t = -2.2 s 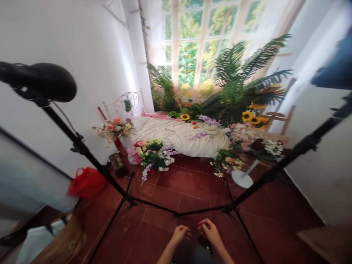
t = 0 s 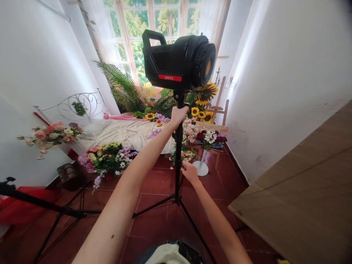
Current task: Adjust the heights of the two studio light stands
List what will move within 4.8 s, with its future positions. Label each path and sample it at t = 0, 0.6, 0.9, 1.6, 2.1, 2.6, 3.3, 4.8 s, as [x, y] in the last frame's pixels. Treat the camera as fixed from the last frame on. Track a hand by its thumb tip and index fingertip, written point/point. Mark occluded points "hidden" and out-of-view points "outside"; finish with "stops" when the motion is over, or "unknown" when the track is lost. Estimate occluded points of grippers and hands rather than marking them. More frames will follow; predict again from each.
black boxy LED studio light with red label on tripod stand: [180, 114] [179, 133] [179, 134] [179, 134] [178, 133] [179, 134] [179, 134] hidden

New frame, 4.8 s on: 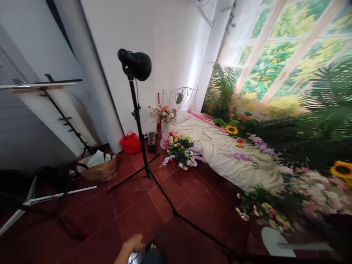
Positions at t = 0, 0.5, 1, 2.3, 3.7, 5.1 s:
left hand: [144, 246]/[144, 245] [132, 216]/[133, 215] [128, 147]/[129, 147] [134, 97]/[134, 98] [137, 109]/[135, 109] [137, 113]/[136, 113]

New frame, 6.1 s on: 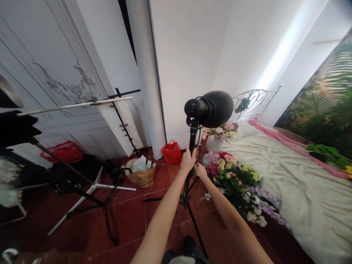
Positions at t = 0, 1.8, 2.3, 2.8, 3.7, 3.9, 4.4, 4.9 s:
left hand: [196, 150]/[192, 147] [190, 249]/[192, 248] outside unknown

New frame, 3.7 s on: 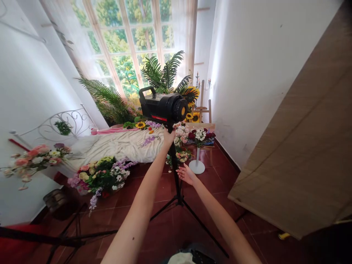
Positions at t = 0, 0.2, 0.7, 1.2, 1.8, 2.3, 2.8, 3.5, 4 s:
black boxy LED studio light with red label on tripod stand: [170, 132] [170, 132] [170, 133] [170, 133] [171, 132] [171, 133] [170, 132] [171, 132] [172, 112]
right hand: [184, 164]/[180, 168] [183, 161]/[180, 166] [179, 160]/[182, 168] [179, 160]/[183, 167] [178, 165]/[183, 165] [178, 163]/[181, 163] [174, 162]/[177, 161] [166, 147]/[169, 146] [163, 130]/[165, 130]

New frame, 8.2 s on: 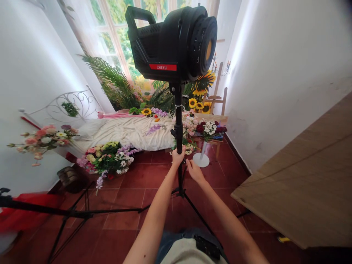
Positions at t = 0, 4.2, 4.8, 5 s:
black studio light with round reflector on tripod stand: [27, 207] outside outside outside
left hand: [186, 148]/[185, 151] outside outside outside

